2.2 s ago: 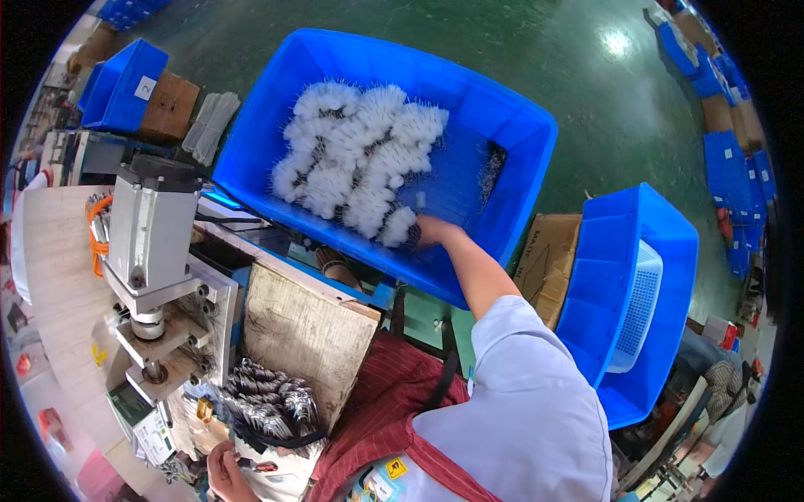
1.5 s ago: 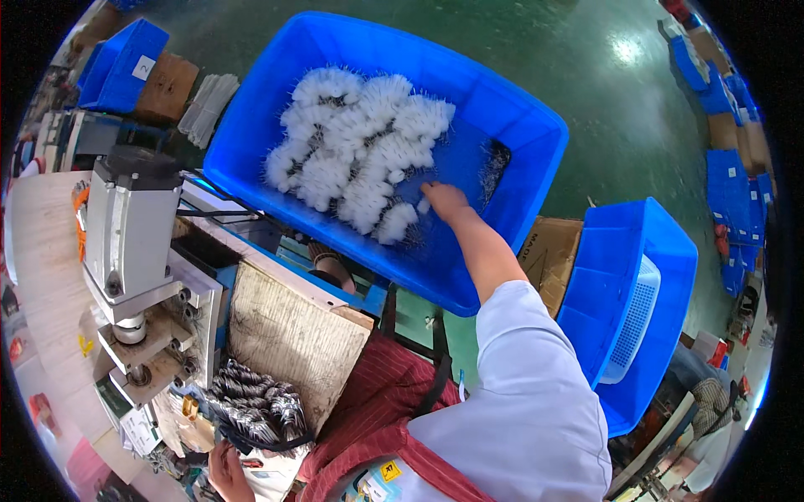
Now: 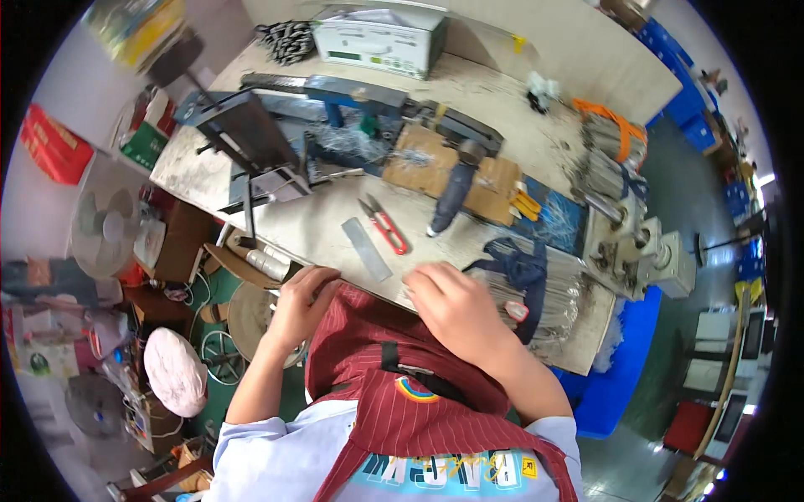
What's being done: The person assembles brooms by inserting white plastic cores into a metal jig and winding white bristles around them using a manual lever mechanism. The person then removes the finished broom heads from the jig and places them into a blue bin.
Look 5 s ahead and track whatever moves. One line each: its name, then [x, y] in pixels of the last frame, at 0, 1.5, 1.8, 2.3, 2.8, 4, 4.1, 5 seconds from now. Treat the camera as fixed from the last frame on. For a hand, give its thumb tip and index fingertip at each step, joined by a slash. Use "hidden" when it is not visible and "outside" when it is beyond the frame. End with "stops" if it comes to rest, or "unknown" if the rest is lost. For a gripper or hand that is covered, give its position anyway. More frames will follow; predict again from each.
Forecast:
red-handled thread snips: [384, 226] [312, 224] [332, 208] [327, 208] [346, 213] [367, 241] [365, 239] [367, 250]
flat metal comb: [367, 248] [280, 268] hidden hidden hidden [420, 237] stops
left hand: [336, 289]/[337, 276] [275, 279]/[281, 289] [270, 275]/[279, 279] [302, 218]/[325, 202] [291, 257]/[309, 249] [298, 229]/[296, 228] [306, 244]/[300, 242] [338, 274]/[331, 234]
right hand: [421, 294]/[417, 282] [341, 219]/[305, 183] [348, 206]/[315, 168] [345, 203]/[313, 177] [344, 213]/[335, 192] [369, 242]/[357, 237] [365, 240]/[357, 235] [345, 264]/[348, 255]

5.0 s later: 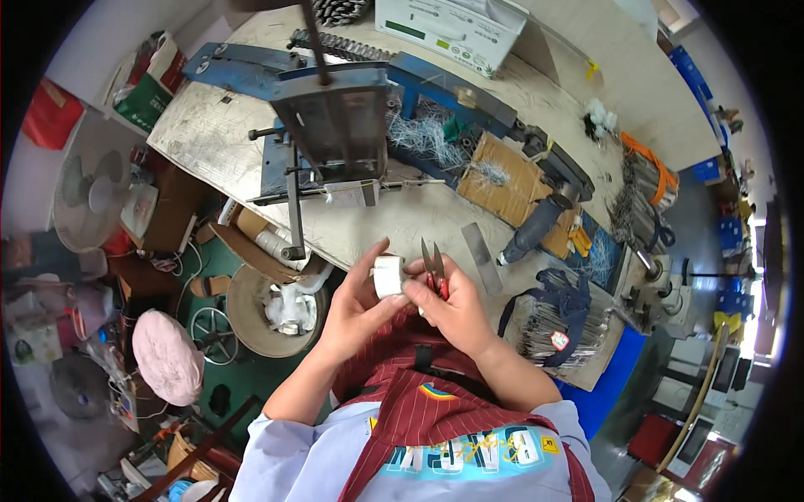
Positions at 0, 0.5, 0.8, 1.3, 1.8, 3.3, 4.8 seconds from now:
red-handled thread snips: [436, 271] [452, 263] [439, 267] [426, 293] [424, 296] [414, 301] [385, 92]
round white bristle bundle: [388, 276] [381, 260] [384, 255] [388, 270] [390, 277] [399, 288] [357, 236]
weighted metal press rod: outside outside outside outside outside outside [362, 4]
left hand: [403, 295]/[390, 244] [388, 265]/[380, 238] [393, 265]/[384, 233] [398, 296]/[388, 235] [397, 302]/[391, 240] [397, 312]/[412, 255] [381, 257]/[329, 223]
right hand: [411, 284]/[409, 271] [434, 271]/[423, 263] [441, 270]/[424, 260] [433, 290]/[423, 311] [436, 292]/[418, 310] [423, 300]/[418, 323] [331, 78]/[336, 54]

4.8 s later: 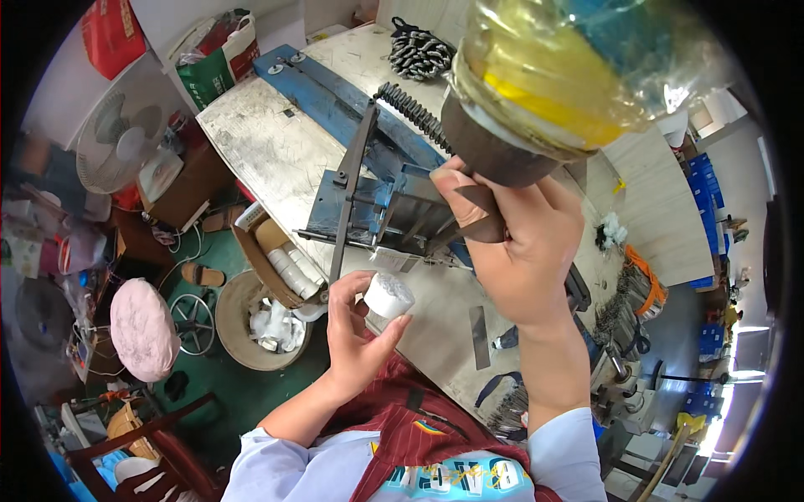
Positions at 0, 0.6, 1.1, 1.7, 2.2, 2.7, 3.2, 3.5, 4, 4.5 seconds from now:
red-handled thread snips: [484, 216] [615, 146] [551, 177] [413, 312] [429, 293] [445, 274] [461, 255] [452, 257] [438, 260] [437, 260]
round white bristle bundle: [388, 296] [407, 247] stops
weighted metal press rod: [500, 141] [632, 7] [576, 71] [581, 60] stops
left hand: [402, 319]/[367, 278] [425, 262]/[388, 243] [424, 258]/[387, 243] [377, 261]/[379, 248] [380, 265]/[383, 246] [377, 258]/[381, 244] [377, 258]/[376, 247] [369, 259]/[367, 252] [361, 256]/[359, 249] [363, 262]/[357, 255]
right hand: [445, 183]/[457, 165] [508, 77]/[524, 81] [483, 128]/[495, 126] [415, 286]/[389, 301] [399, 266]/[385, 283] [402, 269]/[389, 287] [405, 263]/[464, 222] [390, 256]/[445, 216] [380, 259]/[433, 220] [381, 259]/[436, 218]

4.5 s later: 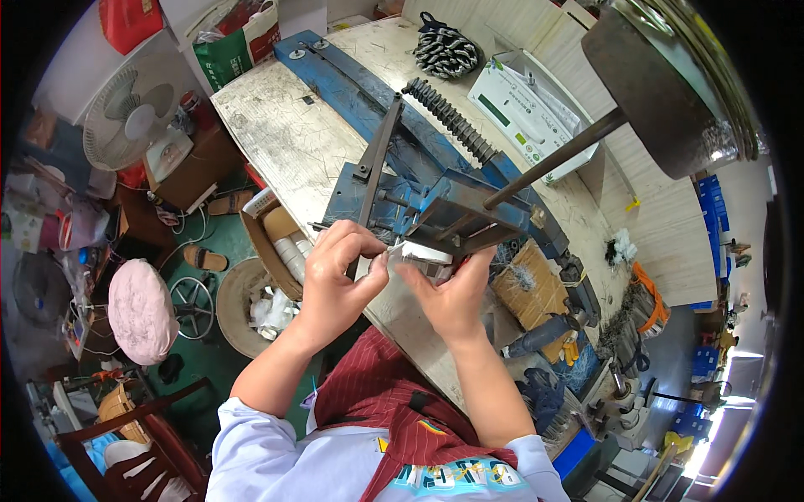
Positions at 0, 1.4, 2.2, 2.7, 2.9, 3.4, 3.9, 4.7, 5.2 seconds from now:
red-handled thread snips: [457, 265] [449, 269] hidden hidden hidden hidden hidden [497, 275] [474, 274]
white paper wrapper strip: hidden hidden [385, 237] [379, 238] [374, 240] [260, 231] [281, 327] stops
left hand: [381, 261]/[376, 254] [384, 258]/[375, 257] [389, 242]/[383, 254] [378, 238]/[379, 256] [362, 233]/[366, 250] [203, 212]/[217, 220] [227, 298]/[223, 290] [402, 296]/[397, 273] [387, 281]/[390, 253]
right hand: [400, 260]/[459, 222] [403, 254]/[465, 217] [403, 256]/[456, 218] [403, 258]/[450, 222] [401, 255]/[451, 219] [399, 254]/[456, 206] [386, 251]/[456, 200] [451, 269]/[489, 241] [430, 270]/[468, 237]

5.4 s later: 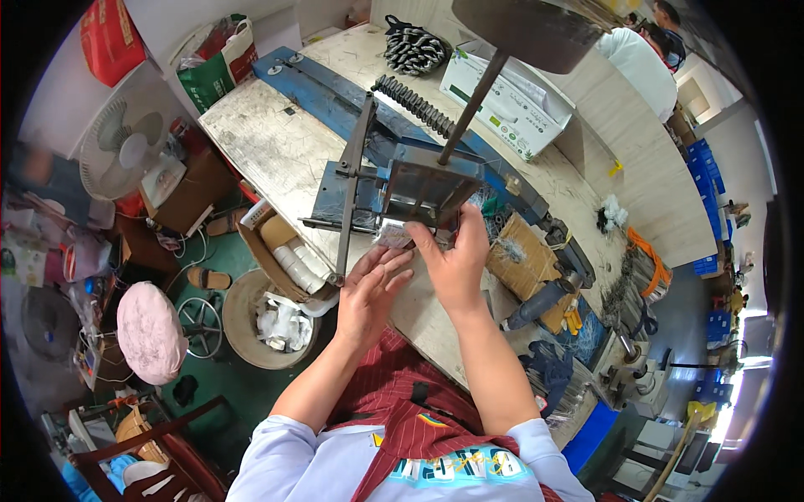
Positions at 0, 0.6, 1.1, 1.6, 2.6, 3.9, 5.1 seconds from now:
red-handled thread snips: [460, 245] [464, 240] [467, 235] [460, 233] [458, 285] [442, 286] [409, 369]
round white bristle bundle: hidden hidden hidden hidden [311, 254] [285, 311] [404, 357]
left hand: [381, 266]/[389, 242] [376, 263]/[388, 240] [374, 249]/[392, 245] [376, 233]/[400, 238] [275, 277]/[283, 282] [285, 321]/[304, 296] [387, 381]/[408, 332]
right hand: [406, 229]/[443, 201] [382, 228]/[433, 189] [424, 231]/[439, 199] [420, 229]/[435, 202] [441, 282]/[441, 271] [425, 283]/[422, 277] [418, 369]/[400, 383]

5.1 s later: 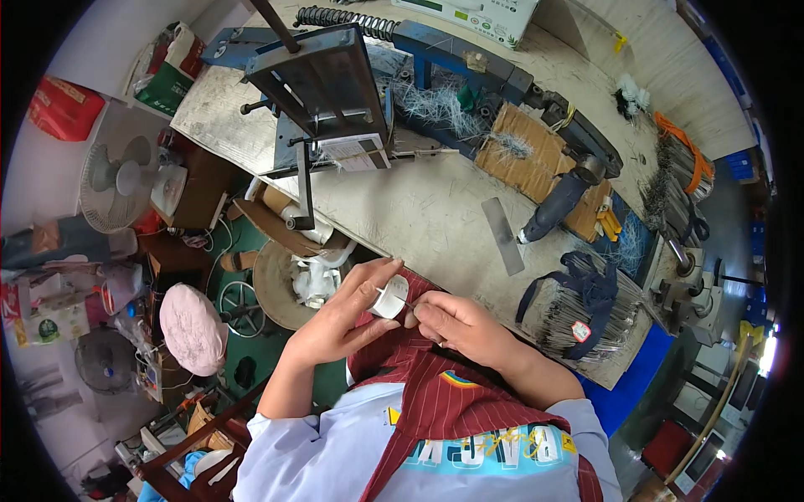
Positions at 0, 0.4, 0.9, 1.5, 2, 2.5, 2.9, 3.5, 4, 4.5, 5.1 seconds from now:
red-handled thread snips: [412, 307] [413, 301] [457, 319] [466, 320] [397, 1] outside hidden outside [375, 204] [370, 209] [353, 173]
round white bristle bundle: [389, 296] [387, 293] [398, 323] [408, 320] [317, 213] [315, 167] [339, 132] [341, 135] [340, 132] stops
left hand: [393, 324]/[401, 265] [398, 326]/[398, 260] [425, 340]/[433, 289] [429, 336]/[433, 297] [365, 241]/[317, 177] [368, 193]/[300, 161] [393, 151]/[322, 137] [393, 142]/[329, 131] [333, 149]/[327, 134] stops
right hand: [421, 307]/[407, 325] [419, 305]/[422, 327] [457, 318]/[460, 335] [469, 332]/[474, 335] [308, 4]/outside outside outside outside [357, 169]/[350, 194] [347, 156]/[354, 185] [349, 152]/[349, 176]

